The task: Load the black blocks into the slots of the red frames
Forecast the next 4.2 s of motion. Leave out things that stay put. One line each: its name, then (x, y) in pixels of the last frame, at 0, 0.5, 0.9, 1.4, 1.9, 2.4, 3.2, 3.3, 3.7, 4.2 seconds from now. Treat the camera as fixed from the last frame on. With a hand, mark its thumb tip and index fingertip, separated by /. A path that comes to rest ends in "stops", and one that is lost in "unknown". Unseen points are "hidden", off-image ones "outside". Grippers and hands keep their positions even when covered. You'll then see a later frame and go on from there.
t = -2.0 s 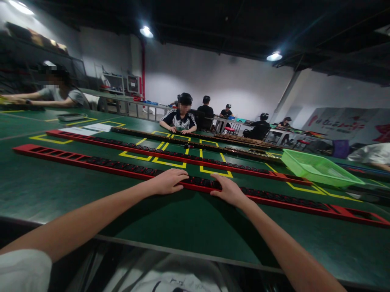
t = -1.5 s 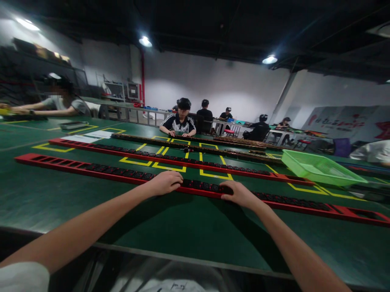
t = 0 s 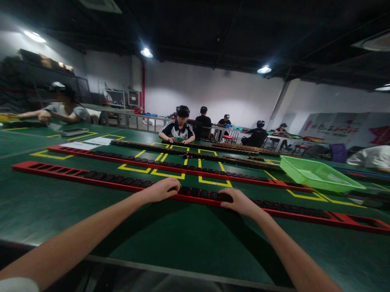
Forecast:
left hand: (178, 192)/(177, 193) (177, 192)/(179, 192) (179, 198)/(188, 189) (180, 202)/(192, 190) (182, 203)/(193, 191) (181, 202)/(191, 192) (193, 198)/(198, 190) (194, 203)/(203, 192) (192, 206)/(201, 194) (191, 206)/(201, 194)

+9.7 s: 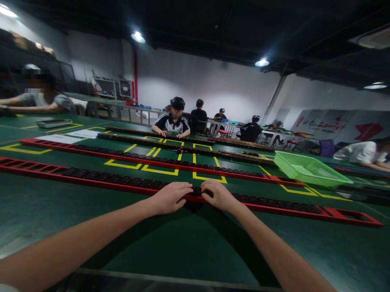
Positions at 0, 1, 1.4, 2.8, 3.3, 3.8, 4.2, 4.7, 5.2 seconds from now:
right hand: (203, 193)/(202, 194) (203, 197)/(203, 195) (203, 196)/(202, 195) (198, 200)/(192, 189) (200, 199)/(196, 193) stops

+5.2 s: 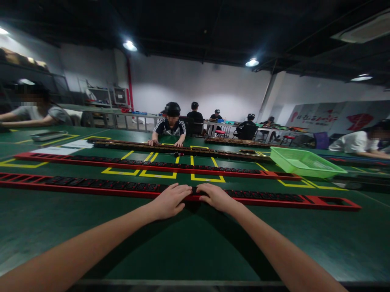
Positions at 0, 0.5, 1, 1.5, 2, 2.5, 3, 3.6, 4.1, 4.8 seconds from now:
right hand: (200, 198)/(196, 193) (200, 198)/(195, 193) (206, 199)/(200, 191) (207, 199)/(201, 190) (201, 198)/(197, 190) (202, 198)/(196, 189) (198, 198)/(192, 189) (199, 198)/(193, 189) (199, 198)/(193, 189) (220, 203)/(215, 189)

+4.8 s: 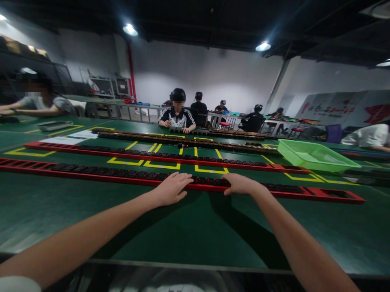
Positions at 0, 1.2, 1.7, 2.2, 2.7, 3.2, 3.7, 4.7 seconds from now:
right hand: (224, 194)/(219, 181) (205, 190)/(198, 178) stops

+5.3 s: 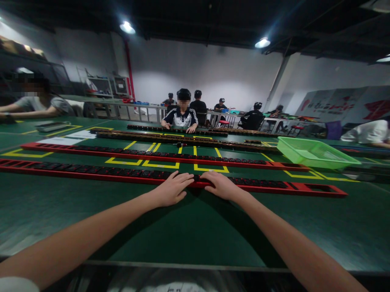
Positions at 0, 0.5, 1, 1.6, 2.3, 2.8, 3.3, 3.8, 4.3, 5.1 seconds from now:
right hand: (205, 187)/(198, 178) (205, 187)/(199, 178) (205, 187)/(199, 178) (209, 184)/(204, 178) (217, 188)/(211, 175) (208, 187)/(201, 177) (205, 188)/(197, 178) (208, 188)/(198, 178) (215, 191)/(207, 176) (213, 190)/(207, 180)

